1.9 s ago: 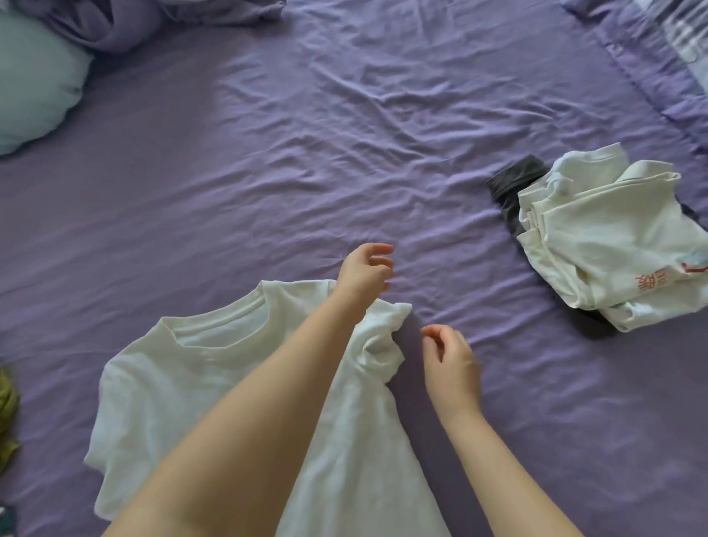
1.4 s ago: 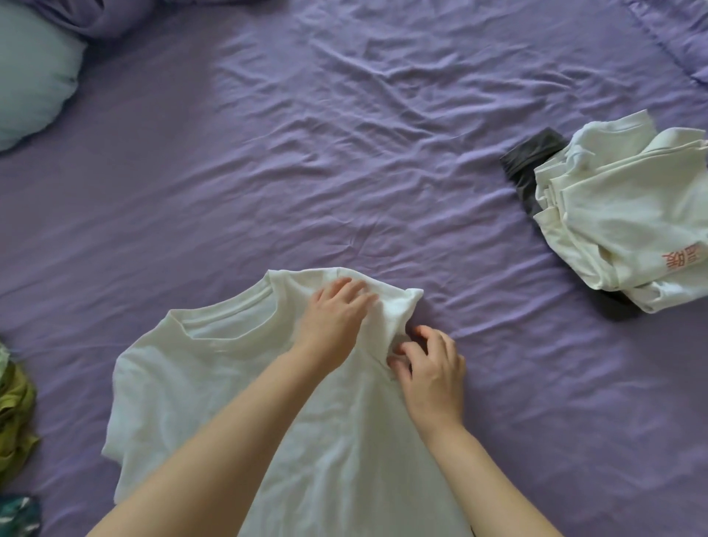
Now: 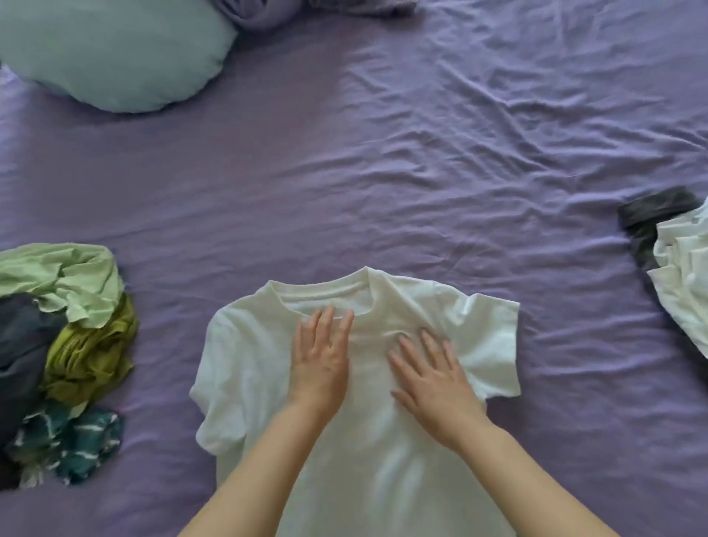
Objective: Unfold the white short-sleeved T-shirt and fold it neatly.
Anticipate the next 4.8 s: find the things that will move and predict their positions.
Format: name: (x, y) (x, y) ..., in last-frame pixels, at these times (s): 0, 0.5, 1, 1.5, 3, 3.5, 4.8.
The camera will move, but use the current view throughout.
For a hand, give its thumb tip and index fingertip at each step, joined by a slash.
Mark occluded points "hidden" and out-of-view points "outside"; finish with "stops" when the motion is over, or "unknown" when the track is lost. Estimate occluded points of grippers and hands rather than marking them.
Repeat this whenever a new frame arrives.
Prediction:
white short-sleeved T-shirt: (360, 448) (349, 459) (308, 452) (268, 443) (343, 472) (348, 495) (343, 484)
left hand: (336, 352)/(344, 308) (206, 367)/(206, 365) (133, 373)/(136, 369) (170, 374)/(172, 377) outside outside outside
right hand: (387, 393)/(383, 350) (267, 391)/(260, 357) (239, 380)/(240, 346) (224, 354)/(222, 319) outside/(248, 507) outside outside

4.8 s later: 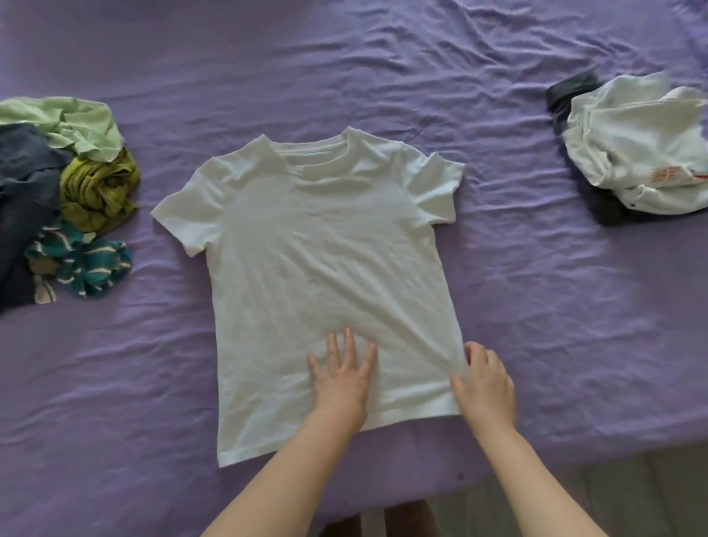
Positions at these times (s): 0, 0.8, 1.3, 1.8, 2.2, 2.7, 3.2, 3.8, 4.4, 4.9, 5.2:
white short-sleeved T-shirt: (330, 293) (325, 263) (336, 247) (328, 261) (328, 261) (316, 251) (325, 264) (333, 283) (333, 282) (329, 276) (313, 251)
left hand: (356, 402)/(368, 337) (412, 211)/(406, 164) (373, 206)/(367, 163) (293, 228)/(282, 197) (191, 201)/(150, 175) (181, 200)/(166, 211) (259, 216)/(251, 181) (303, 311)/(301, 284) (343, 433)/(334, 413) (326, 340)/(312, 347) (289, 297)/(275, 294)
right hand: (456, 371)/(466, 351) (427, 199)/(441, 194) (399, 196)/(401, 140) (364, 207)/(375, 176) (235, 223)/(237, 190) (217, 218)/(231, 184) (282, 262)/(303, 248) (325, 325)/(321, 288) (380, 447)/(371, 420) (358, 334)/(369, 333) (356, 273)/(367, 271)

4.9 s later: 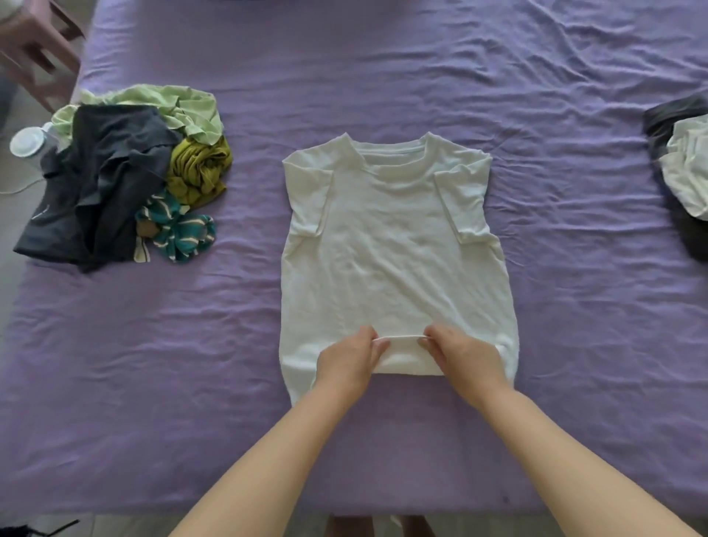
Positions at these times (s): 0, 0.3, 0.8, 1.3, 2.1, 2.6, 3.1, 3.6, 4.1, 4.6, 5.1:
white short-sleeved T-shirt: (396, 277) (385, 250) (384, 219) (388, 216) (395, 210) (382, 213) (345, 177) (334, 208) (345, 207) (530, 178) outside
left hand: (386, 337)/(370, 342) (358, 291)/(345, 286) (330, 228)/(327, 221) (322, 174)/(314, 156) (316, 156)/(317, 128) (428, 212)/(426, 177) (316, 125)/(354, 141) (304, 190)/(275, 193) (314, 179)/(316, 185) (485, 145)/(487, 151) outside
right hand: (420, 337)/(429, 338) (425, 277)/(436, 276) (437, 194)/(444, 201) (422, 172)/(442, 155) (471, 167)/(497, 152) (467, 208)/(473, 191) (333, 186)/(346, 134) (371, 203)/(384, 181) (376, 195)/(372, 176) (581, 150)/(579, 124) outside

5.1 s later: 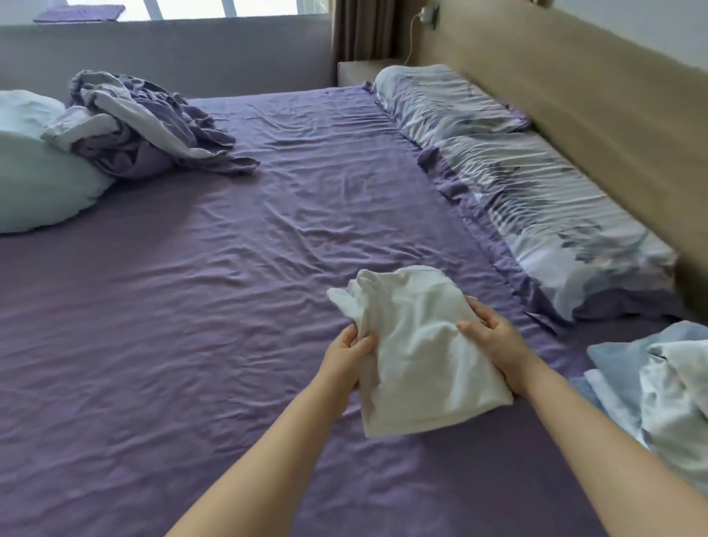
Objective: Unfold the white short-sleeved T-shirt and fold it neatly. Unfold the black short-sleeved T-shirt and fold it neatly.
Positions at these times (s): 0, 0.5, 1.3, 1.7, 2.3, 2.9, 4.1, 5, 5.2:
white short-sleeved T-shirt: (423, 350) (444, 344) (433, 331) stops
left hand: (374, 336)/(378, 321) (437, 345)/(428, 308) (355, 401)/(342, 382) outside unknown
right hand: (452, 322)/(449, 297) (472, 354)/(473, 324) (418, 380)/(419, 357) outside/(188, 535) unknown

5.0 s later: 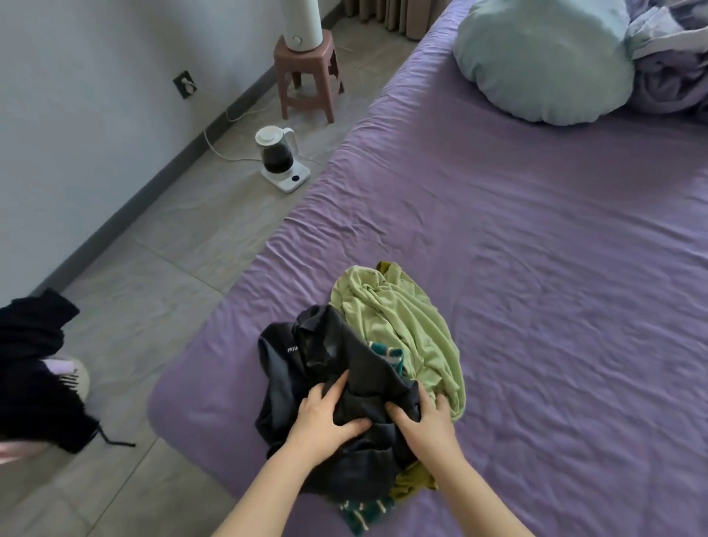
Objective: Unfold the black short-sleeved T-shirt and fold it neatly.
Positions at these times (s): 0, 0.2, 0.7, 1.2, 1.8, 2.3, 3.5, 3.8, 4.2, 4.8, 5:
black short-sleeved T-shirt: (337, 399) (339, 406) (339, 413) (483, 461) hidden hidden hidden hidden hidden hidden hidden
bundle of green, mustard and striped clothes: (404, 343) (404, 353) (467, 387) stops
left hand: (369, 417)/(344, 366) (366, 425)/(341, 378) (320, 451)/(319, 414) (534, 493)/(571, 326) unknown
right hand: (386, 401)/(412, 375) (396, 417)/(419, 387) (387, 393)/(376, 387) outside unknown

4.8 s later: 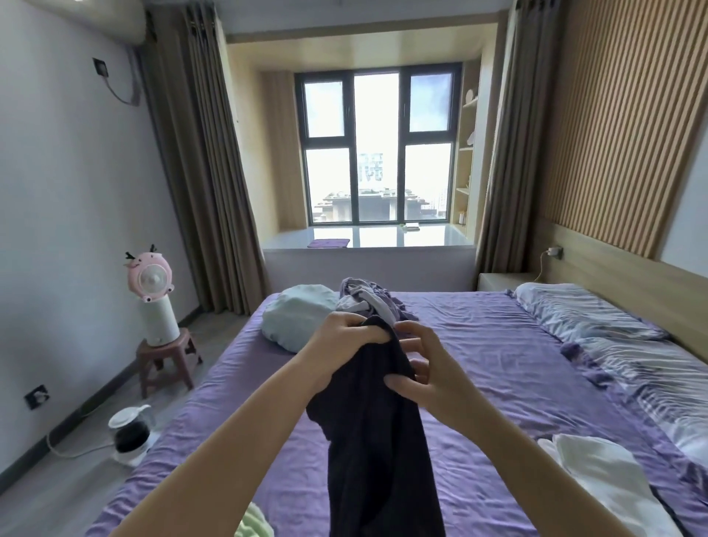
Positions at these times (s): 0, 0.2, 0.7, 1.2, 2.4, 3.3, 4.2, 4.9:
black short-sleeved T-shirt: (376, 443) (374, 437) (397, 443) (422, 450) (372, 396) outside outside outside
left hand: (391, 335)/(387, 342) (382, 343)/(377, 350) (384, 366)/(394, 346) (408, 377)/(413, 357) (372, 243)/(365, 244) (298, 405)/(298, 410) (364, 480)/(360, 486) (370, 470)/(359, 483)
right hand: (387, 377)/(389, 333) (407, 358)/(400, 347) (389, 337)/(393, 331) (426, 343)/(432, 344) (379, 439)/(404, 383) (488, 413)/(482, 403) (494, 505)/(500, 496) (466, 482)/(472, 487)

